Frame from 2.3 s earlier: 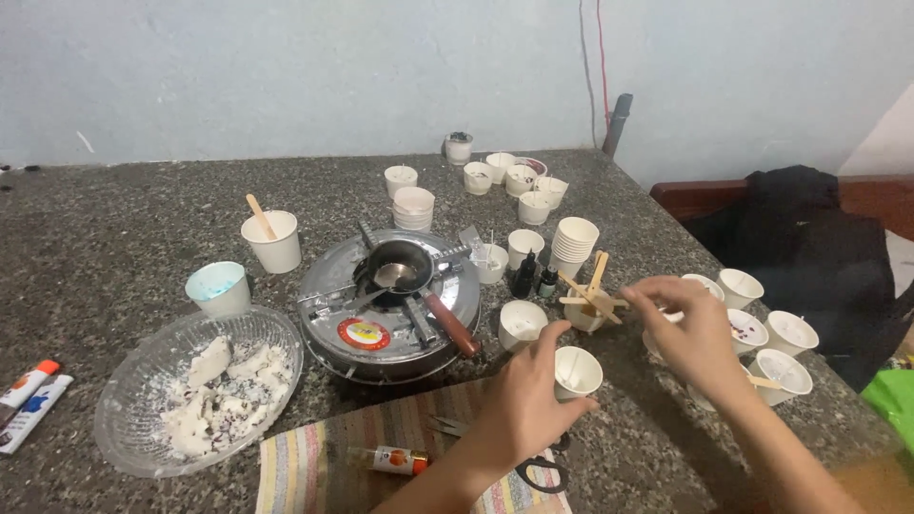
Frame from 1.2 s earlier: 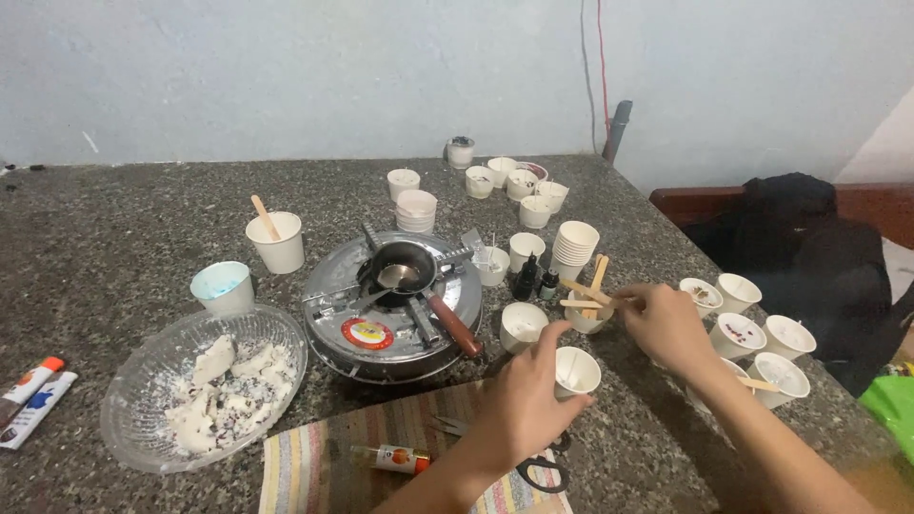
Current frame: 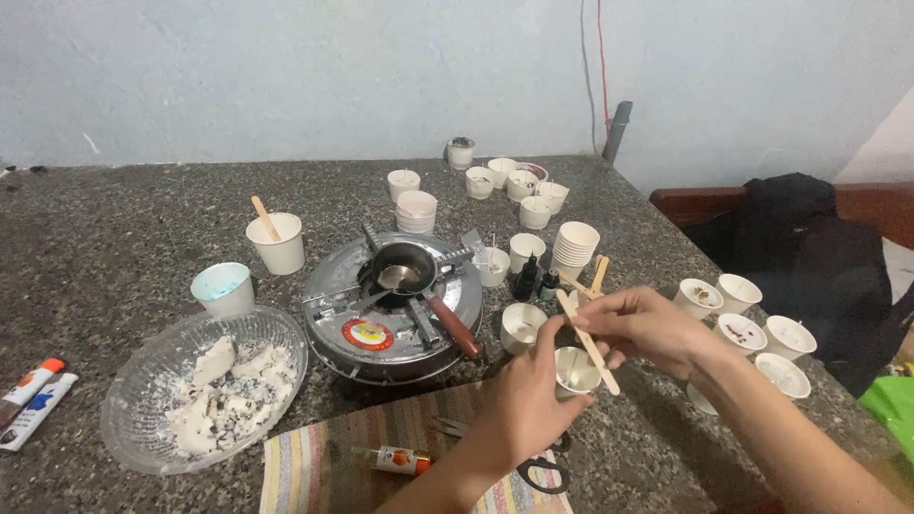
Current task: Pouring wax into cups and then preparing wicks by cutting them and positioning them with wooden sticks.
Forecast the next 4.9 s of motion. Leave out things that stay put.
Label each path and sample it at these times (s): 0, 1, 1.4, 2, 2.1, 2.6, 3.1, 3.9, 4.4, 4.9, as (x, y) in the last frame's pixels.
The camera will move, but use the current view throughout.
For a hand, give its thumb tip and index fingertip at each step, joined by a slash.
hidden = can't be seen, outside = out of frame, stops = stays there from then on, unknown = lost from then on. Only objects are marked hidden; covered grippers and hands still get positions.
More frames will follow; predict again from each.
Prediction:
wooden craft stick with a hole: (587, 341) (600, 327) (578, 314) (577, 311) (579, 314) (576, 322) (575, 323) (439, 212) (404, 230) (404, 228)
left hand: (590, 401)/(562, 322) (605, 368)/(575, 319) (579, 336)/(590, 318) (573, 333)/(588, 325) (577, 336)/(591, 332) (573, 335)/(589, 334) (575, 333)/(587, 340) (436, 223)/(440, 220) (391, 234)/(411, 232) (388, 231)/(402, 233)
right hand: (582, 324)/(566, 330) (601, 312)/(587, 308) (582, 299)/(575, 292) (582, 293)/(576, 296) (582, 296)/(580, 304) (580, 301)/(579, 317) (576, 301)/(579, 323) (439, 195)/(440, 206) (420, 239)/(409, 238) (419, 231)/(401, 233)

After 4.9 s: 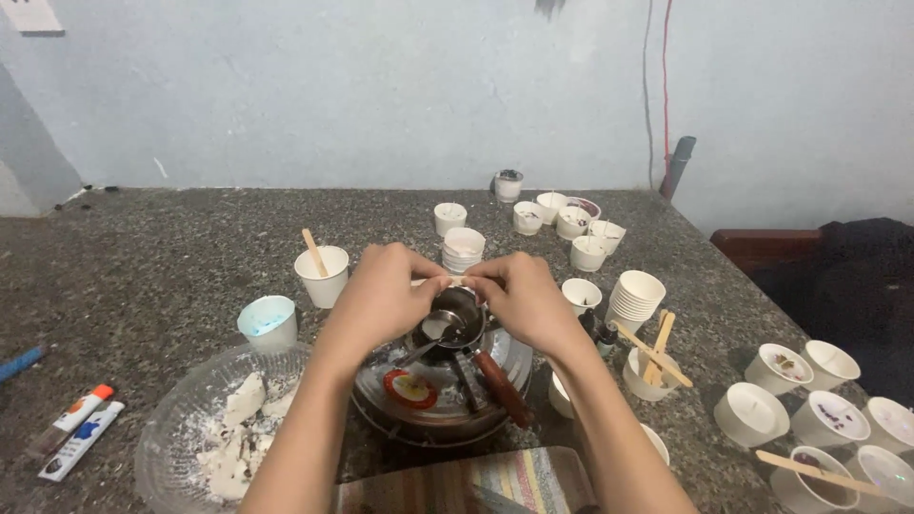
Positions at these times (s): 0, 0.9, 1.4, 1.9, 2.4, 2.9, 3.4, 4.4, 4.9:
left hand: (441, 285)/(454, 287) (440, 290)/(449, 285) (437, 297)/(452, 289) (436, 287)/(450, 281) (425, 274)/(439, 272) (428, 275)/(440, 281) (432, 277)/(444, 279) (426, 280)/(439, 286) (429, 283)/(442, 287)

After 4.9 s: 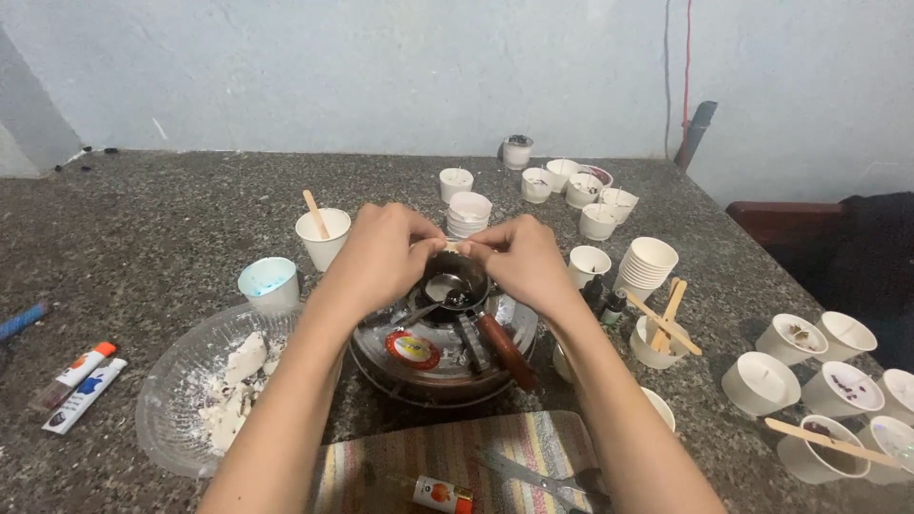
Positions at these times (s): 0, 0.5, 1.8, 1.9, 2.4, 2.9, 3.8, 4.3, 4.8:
left hand: (432, 240)/(446, 245) (434, 233)/(447, 235) (435, 240)/(451, 237) (433, 243)/(452, 239) (439, 244)/(449, 241) (437, 253)/(456, 250) (436, 254)/(453, 251) (439, 254)/(451, 254) (447, 252)/(453, 252)
right hand: (462, 253)/(453, 251) (465, 250)/(449, 242) (482, 247)/(456, 241) (486, 247)/(460, 243) (480, 251)/(456, 249) (486, 248)/(461, 243) (486, 250)/(463, 247) (479, 264)/(453, 255) (477, 246)/(458, 235)

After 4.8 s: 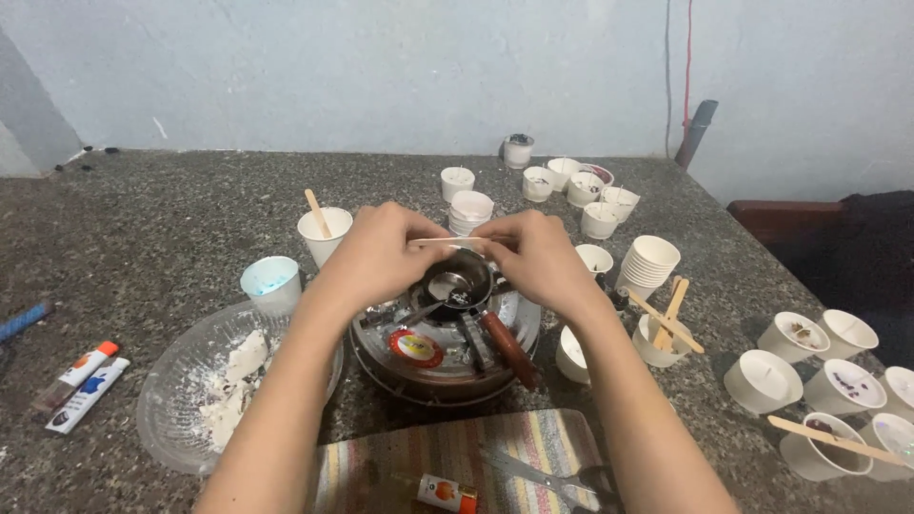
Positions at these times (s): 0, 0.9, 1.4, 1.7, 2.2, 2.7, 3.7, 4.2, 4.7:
left hand: (450, 251)/(455, 251) (445, 244)/(459, 234) (447, 249)/(453, 234) (446, 247)/(446, 232) (456, 251)/(446, 222) (467, 274)/(452, 268) (434, 258)/(446, 266) (440, 262)/(461, 276) (429, 243)/(441, 243)
right hand: (479, 245)/(460, 234) (495, 246)/(474, 236) (492, 247)/(471, 240) (483, 248)/(463, 239) (482, 241)/(460, 233) (504, 235)/(483, 244) unknown

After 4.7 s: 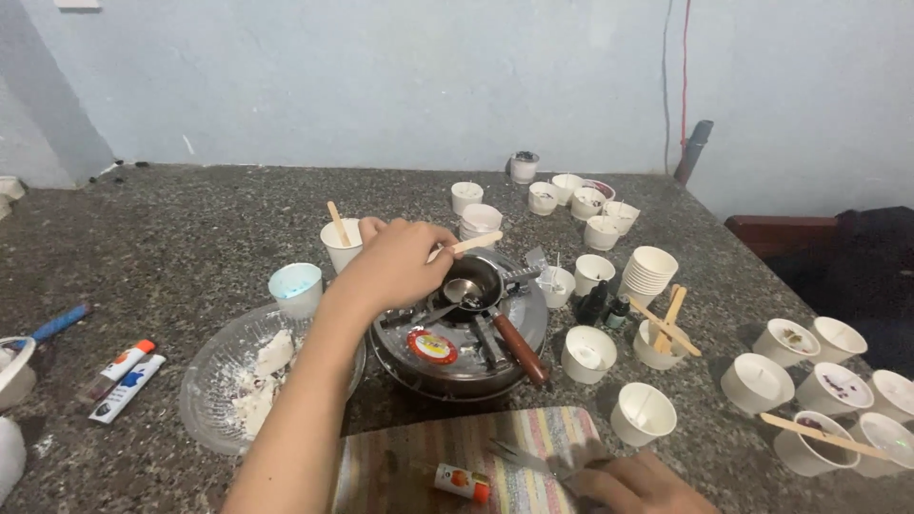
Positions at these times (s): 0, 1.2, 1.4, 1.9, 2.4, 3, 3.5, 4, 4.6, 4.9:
wooden craft stick with a hole: (458, 247) (453, 232) (454, 225) (458, 231) (475, 234) (477, 239) stops
black-handled scissors: (560, 478) (599, 368) (529, 322) (500, 299) (516, 306) (514, 310) (514, 307) (518, 299) (511, 308) (511, 300)
left hand: (446, 248)/(456, 249) (446, 246)/(458, 228) (446, 246)/(456, 227) (451, 250)/(459, 230) (457, 251)/(475, 233) (458, 260)/(472, 238) (466, 268)/(472, 229) (464, 258)/(467, 250) (459, 262)/(465, 265) (457, 258)/(461, 260)
right hand: outside/(569, 482) (593, 396)/(583, 345) (502, 336)/(508, 318) (479, 330)/(506, 301) (493, 321)/(520, 362) (496, 325)/(500, 360) (495, 330)/(517, 365) (501, 310)/(503, 332) (486, 329)/(491, 336) (495, 306)/(490, 337)

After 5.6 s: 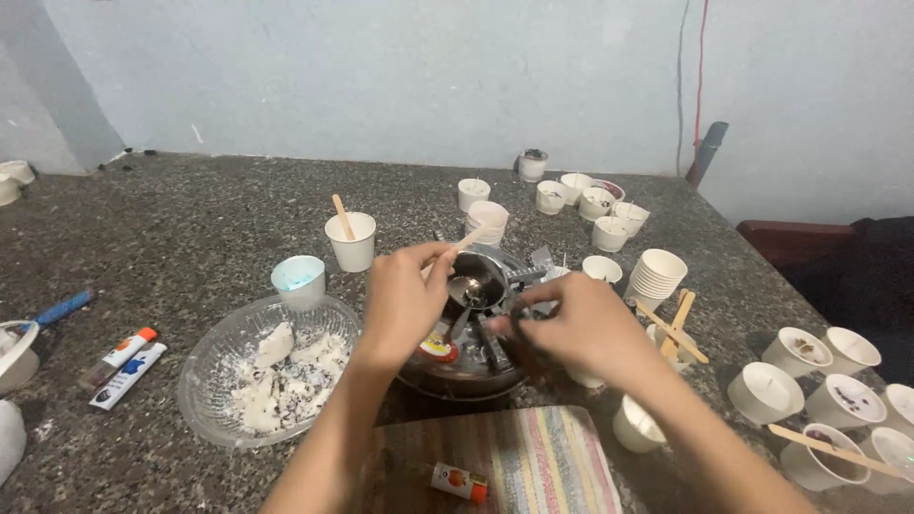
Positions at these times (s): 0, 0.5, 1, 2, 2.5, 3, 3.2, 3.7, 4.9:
wooden craft stick with a hole: (453, 250) (458, 251) (468, 243) (484, 255) (486, 243) (458, 246) (465, 247) (471, 232) (556, 322)
black-handled scissors: (520, 317) (537, 307) (527, 305) (535, 316) (534, 290) (549, 317) (564, 390) (553, 464) (546, 503)
left hand: (450, 261)/(463, 262) (455, 262)/(466, 261) (461, 260)/(467, 242) (469, 262)/(478, 237) (465, 257)/(478, 247) (446, 257)/(461, 240) (447, 248)/(459, 230) (460, 246)/(459, 222) (529, 317)/(537, 311)
right hand: (512, 344)/(511, 330) (514, 298)/(544, 335) (512, 315)/(528, 355) (505, 329)/(525, 353) (557, 263)/(527, 312) (538, 361)/(554, 336) (579, 416)/(540, 392) (590, 492)/(525, 454) (609, 342)/(582, 328)

